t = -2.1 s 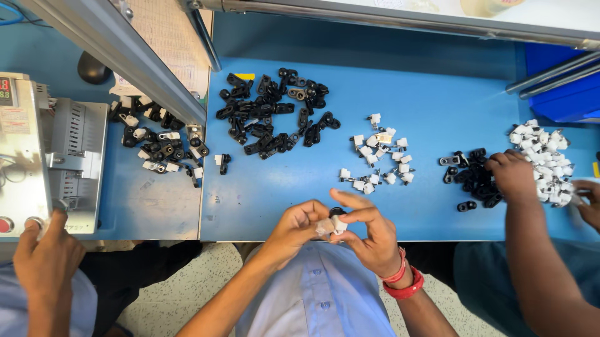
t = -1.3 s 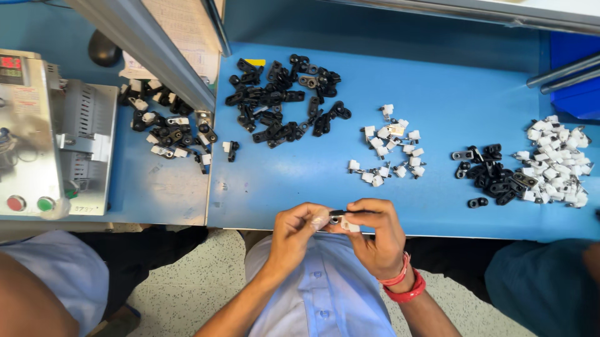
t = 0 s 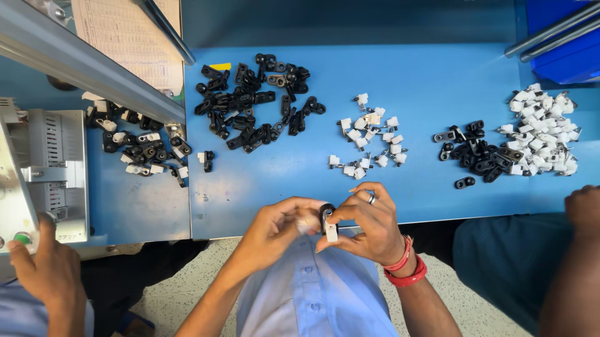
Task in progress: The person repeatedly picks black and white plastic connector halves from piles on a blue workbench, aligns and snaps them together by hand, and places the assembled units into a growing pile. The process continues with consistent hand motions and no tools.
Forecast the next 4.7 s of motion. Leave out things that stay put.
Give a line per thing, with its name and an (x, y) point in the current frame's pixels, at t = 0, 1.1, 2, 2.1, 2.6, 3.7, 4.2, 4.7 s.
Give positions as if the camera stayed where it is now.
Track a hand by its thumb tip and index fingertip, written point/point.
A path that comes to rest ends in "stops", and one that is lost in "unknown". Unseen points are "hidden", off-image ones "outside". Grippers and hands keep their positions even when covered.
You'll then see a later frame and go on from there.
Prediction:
black connector half: (326, 215) (173, 155) (178, 152) hidden hidden hidden hidden hidden
white connector half: (331, 231) (182, 157) (189, 156) hidden hidden hidden hidden hidden
black connector half: hidden hidden (306, 200) (307, 214) (308, 202) (314, 203) (320, 205) (306, 211)
white connector half: (334, 161) (331, 165) (309, 192) (314, 204) (314, 203) (325, 207) (334, 213) (317, 217)
left hand: (308, 226)/(320, 209) (208, 178)/(195, 160) (295, 203)/(296, 187) (296, 204)/(300, 203) (301, 218)/(300, 211) (298, 208)/(306, 210) (308, 211)/(312, 208) (295, 207)/(292, 210)
right hand: (316, 249)/(334, 220) (333, 179)/(324, 169) (310, 197)/(309, 183) (317, 206)/(310, 194) (322, 208)/(313, 192) (329, 199)/(335, 193) (325, 216)/(336, 207) (309, 221)/(324, 215)

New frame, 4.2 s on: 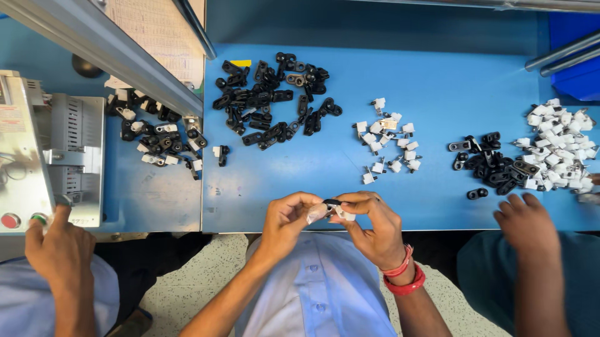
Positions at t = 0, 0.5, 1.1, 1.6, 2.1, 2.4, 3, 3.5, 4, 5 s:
black connector half: (331, 204) (317, 209) (315, 202) (319, 219) (326, 206) (326, 203) (198, 143) hidden hidden hidden
white connector half: (344, 213) (328, 215) (326, 213) (325, 234) (330, 223) (331, 219) (197, 150) hidden hidden hidden
white connector half: hidden hidden hidden hidden hidden hidden (332, 213) (341, 196) (322, 198) hidden
left hand: (319, 210)/(322, 207) (307, 204)/(303, 207) (307, 206)/(310, 205) (305, 209)/(313, 214) (318, 214)/(322, 205) (318, 216)/(323, 200) (214, 175)/(201, 155) (267, 138)/(269, 117) (272, 135)/(274, 127) unknown
right hand: (336, 215)/(348, 207) (320, 219)/(335, 214) (318, 230)/(332, 212) (313, 251)/(327, 226) (320, 242)/(334, 215) (319, 235)/(331, 209) (326, 221)/(323, 203) (336, 202)/(335, 191) (321, 203)/(319, 190) unknown

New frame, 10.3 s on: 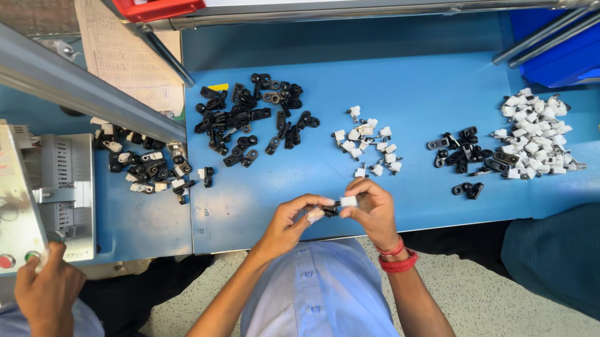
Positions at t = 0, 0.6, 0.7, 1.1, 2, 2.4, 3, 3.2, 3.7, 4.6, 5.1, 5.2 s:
black connector half: (329, 210) (306, 210) (308, 226) (315, 245) (304, 223) (314, 215) (293, 230) (307, 229) (315, 224) (155, 171) hidden hidden
white connector half: (348, 201) (312, 206) (315, 217) (322, 237) (314, 221) (324, 221) (301, 249) (314, 246) (319, 239) (152, 162) hidden hidden
white connector half: (360, 172) (360, 172) (360, 172) (360, 172) (360, 172) (360, 172) (360, 172) (360, 172) (360, 172) (357, 172) (324, 200) (326, 198)
left hand: (319, 214)/(327, 204) (300, 216)/(298, 197) (299, 218)/(306, 214) (308, 233)/(307, 229) (301, 221)/(308, 220) (310, 216)/(315, 216) (299, 235)/(300, 229) (299, 227)/(308, 224) (306, 235)/(316, 219) (168, 179)/(156, 162) (267, 168)/(278, 149) (275, 169)/(283, 152)
right hand: (340, 210)/(348, 196) (316, 212)/(311, 197) (321, 219)/(313, 208) (327, 235)/(318, 226) (309, 231)/(322, 216) (324, 224)/(328, 213) (291, 264)/(301, 239) (307, 263)/(315, 240) (305, 259)/(324, 232) (355, 184)/(352, 169) (324, 207)/(323, 197) (327, 203)/(327, 193)

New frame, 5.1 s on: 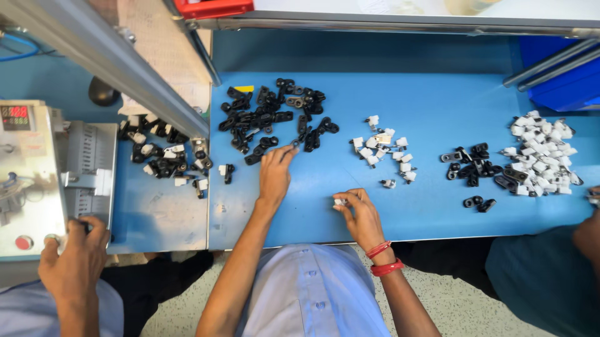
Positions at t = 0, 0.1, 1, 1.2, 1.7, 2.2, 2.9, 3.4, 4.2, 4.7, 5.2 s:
black connector half: (293, 146) (298, 152) (319, 244) (328, 249) (334, 235) (336, 220) (338, 219) (330, 216) (343, 208) (329, 203) (174, 166)
white connector half: (339, 201) (344, 198) (341, 236) (339, 234) (342, 230) (343, 230) (345, 229) (337, 229) (346, 223) (338, 200) (180, 164)
left hand: (284, 167)/(297, 149) (293, 168)/(302, 152) (316, 225)/(327, 231) (317, 228)/(327, 231) (327, 242)/(322, 227) (327, 231)/(331, 220) (323, 220)/(328, 220) (326, 214)/(327, 216) (332, 219)/(341, 202) (321, 206)/(327, 192) (190, 182)/(178, 171)
right hand: (339, 208)/(338, 199) (343, 203)/(344, 193) (346, 235)/(344, 231) (346, 233)/(344, 229) (349, 233)/(344, 221) (341, 237)/(348, 219) (337, 227)/(348, 219) (324, 242)/(341, 219) (329, 240)/(349, 213) (339, 212)/(336, 191) (402, 184)/(399, 177)

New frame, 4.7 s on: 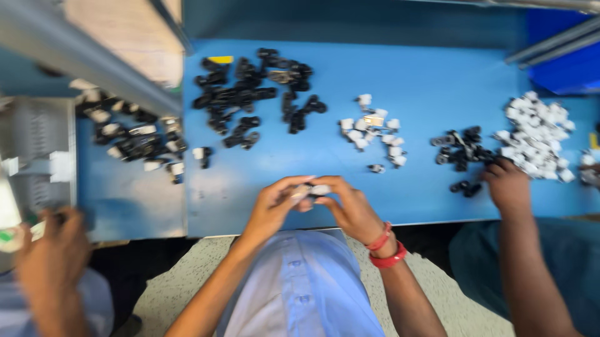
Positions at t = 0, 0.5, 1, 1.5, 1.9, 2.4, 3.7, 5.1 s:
black connector half: (310, 192) (134, 151) hidden hidden hidden hidden hidden hidden
white connector half: (320, 190) (140, 149) hidden hidden hidden hidden hidden hidden
black connector half: (249, 123) (249, 123) (243, 118) (323, 186) (313, 220) (320, 200) (323, 204) (319, 207)
white connector half: (377, 168) (383, 167) (331, 190) (336, 181) (325, 221) (326, 206) (336, 212) (322, 222)
left hand: (302, 194)/(309, 178) (157, 168)/(141, 156) (261, 133)/(256, 118) (310, 186)/(312, 172) (310, 206)/(320, 210) (308, 215)/(307, 209) (298, 211)/(308, 206) (301, 214)/(309, 198)
right hand: (320, 202)/(318, 179) (389, 168)/(386, 160) (332, 194)/(329, 180) (336, 190)/(337, 172) (335, 221)/(328, 213) (328, 212)/(330, 194) (318, 212)/(331, 204) (312, 231)/(324, 209)

